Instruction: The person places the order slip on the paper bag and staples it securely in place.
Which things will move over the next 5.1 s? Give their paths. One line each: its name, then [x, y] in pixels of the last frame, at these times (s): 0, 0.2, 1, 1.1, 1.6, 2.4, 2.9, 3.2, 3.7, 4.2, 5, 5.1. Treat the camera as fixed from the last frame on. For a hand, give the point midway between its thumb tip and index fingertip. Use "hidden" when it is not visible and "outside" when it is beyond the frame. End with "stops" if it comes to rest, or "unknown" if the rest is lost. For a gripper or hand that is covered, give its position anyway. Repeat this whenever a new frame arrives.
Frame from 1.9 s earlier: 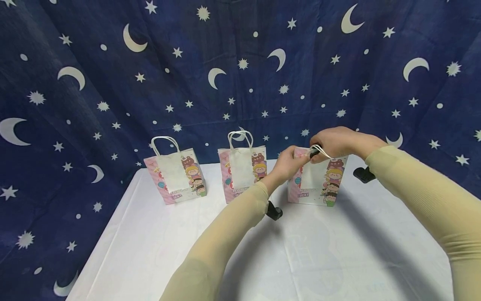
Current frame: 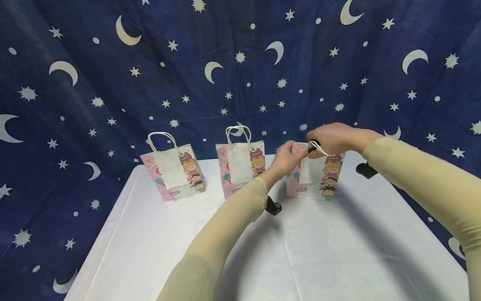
right hand: [313, 154] [312, 154] [312, 154] [312, 155] [314, 154] [313, 154] [313, 156] [313, 156] [313, 153] [314, 154] [312, 143] [314, 141]

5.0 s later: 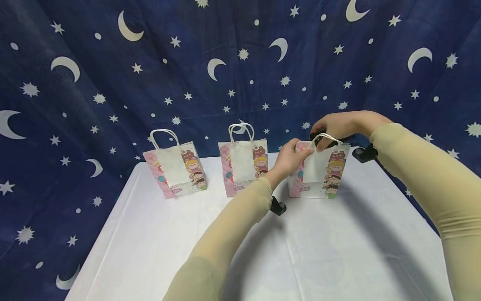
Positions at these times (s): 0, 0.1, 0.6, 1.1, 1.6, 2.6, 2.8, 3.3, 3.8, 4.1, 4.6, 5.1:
black stapler: [328, 139] [330, 136] [337, 129] [349, 125] [364, 129] [378, 165] [380, 173] [375, 193] [364, 210] [361, 212] stops
left hand: [311, 148] [311, 148] [311, 148] [311, 148] [311, 147] [311, 148] [312, 149] [312, 148] [311, 148] [310, 146] [311, 143] [311, 138]
right hand: [315, 142] [317, 139] [321, 131] [332, 123] [348, 124] [366, 159] [366, 167] [363, 182] [355, 194] [353, 197] [354, 198] [357, 199]

